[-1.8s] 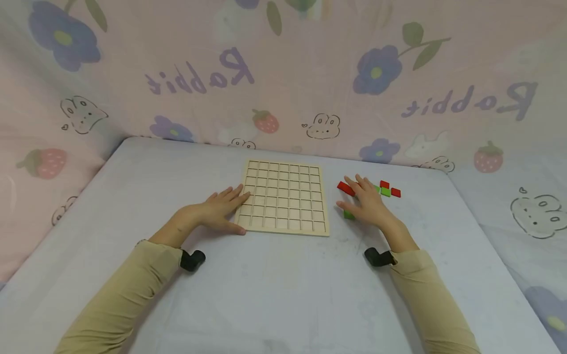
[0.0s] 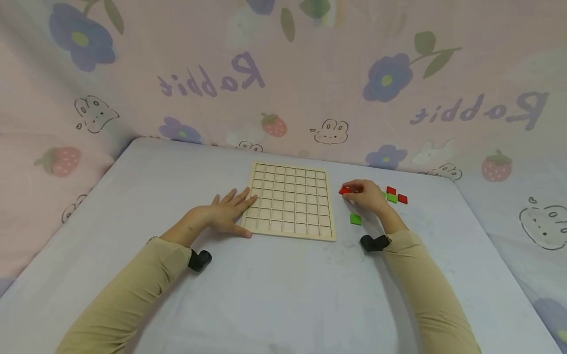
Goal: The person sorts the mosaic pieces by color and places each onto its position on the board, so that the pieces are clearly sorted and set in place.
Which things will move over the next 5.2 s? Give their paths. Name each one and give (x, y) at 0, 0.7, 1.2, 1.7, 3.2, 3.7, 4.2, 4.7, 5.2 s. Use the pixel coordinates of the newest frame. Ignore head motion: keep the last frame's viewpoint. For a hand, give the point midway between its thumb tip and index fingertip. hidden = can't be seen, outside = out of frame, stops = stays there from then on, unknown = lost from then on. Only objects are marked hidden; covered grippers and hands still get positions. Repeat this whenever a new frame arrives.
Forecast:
red square mosaic tile: (345, 191) (334, 187) (324, 183) (315, 182) (283, 179) (272, 180) (265, 180) (260, 182) (258, 182)
right hand: (347, 190) (336, 186) (326, 183) (317, 182) (283, 178) (272, 180) (265, 181) (261, 182) (260, 182)

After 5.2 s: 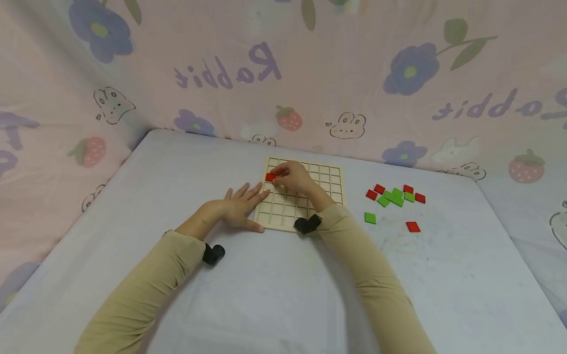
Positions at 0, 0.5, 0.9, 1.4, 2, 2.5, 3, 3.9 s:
right hand: (274, 177) (275, 175) (280, 174) (290, 174) (306, 176) (318, 178) (331, 179) (351, 185)

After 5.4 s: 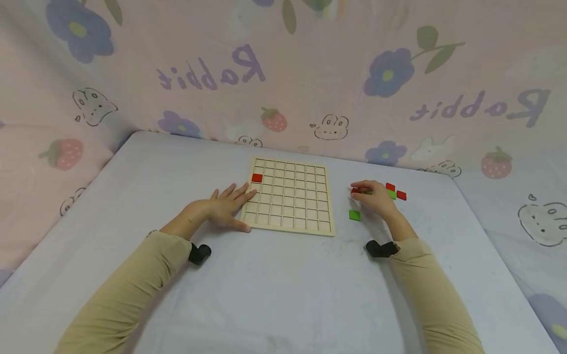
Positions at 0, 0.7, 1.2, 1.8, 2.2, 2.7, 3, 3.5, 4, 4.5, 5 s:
red square mosaic tile: (355, 191) (353, 193) (350, 192) (341, 185) (334, 183) (324, 180) (319, 178) (309, 175) (299, 173) (286, 172) (278, 175)
right hand: (355, 191) (356, 194) (352, 192) (344, 186) (337, 183) (327, 180) (322, 178) (312, 175) (301, 173) (290, 172) (279, 175)

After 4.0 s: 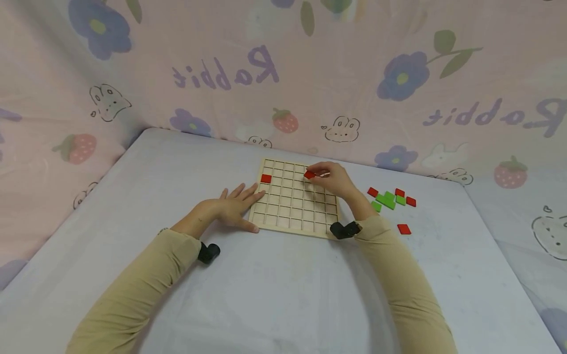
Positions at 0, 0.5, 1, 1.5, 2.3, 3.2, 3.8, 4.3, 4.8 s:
red square mosaic tile: (309, 175) (297, 173) (288, 176) (282, 179) stops
right hand: (311, 175) (300, 173) (289, 176) (282, 179) (282, 179) (281, 177) (288, 176) (299, 176) (309, 178)

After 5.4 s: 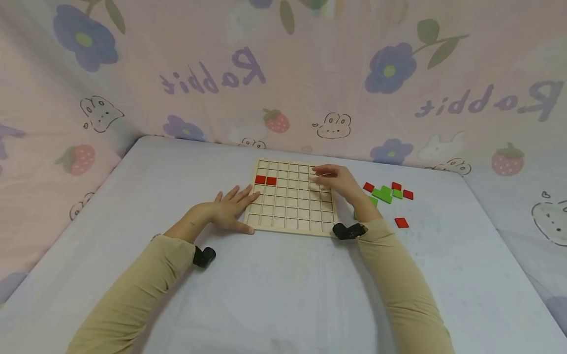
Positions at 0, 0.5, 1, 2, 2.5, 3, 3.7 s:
right hand: (316, 174) (326, 176) (336, 177) (355, 179) (364, 181) (369, 185) (371, 187)

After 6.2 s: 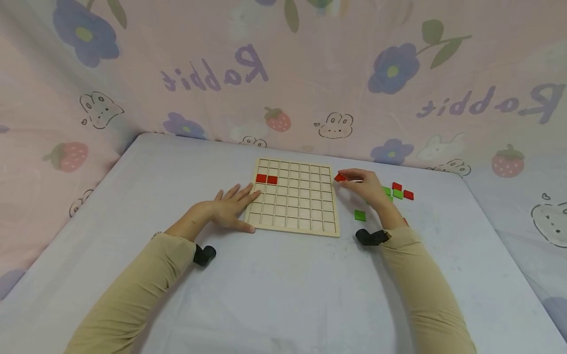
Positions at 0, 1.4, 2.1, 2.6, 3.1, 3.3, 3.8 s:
red square mosaic tile: (340, 178) (308, 177) (294, 178) (288, 180) (286, 181) stops
right hand: (343, 177) (309, 176) (295, 178) (289, 180) stops

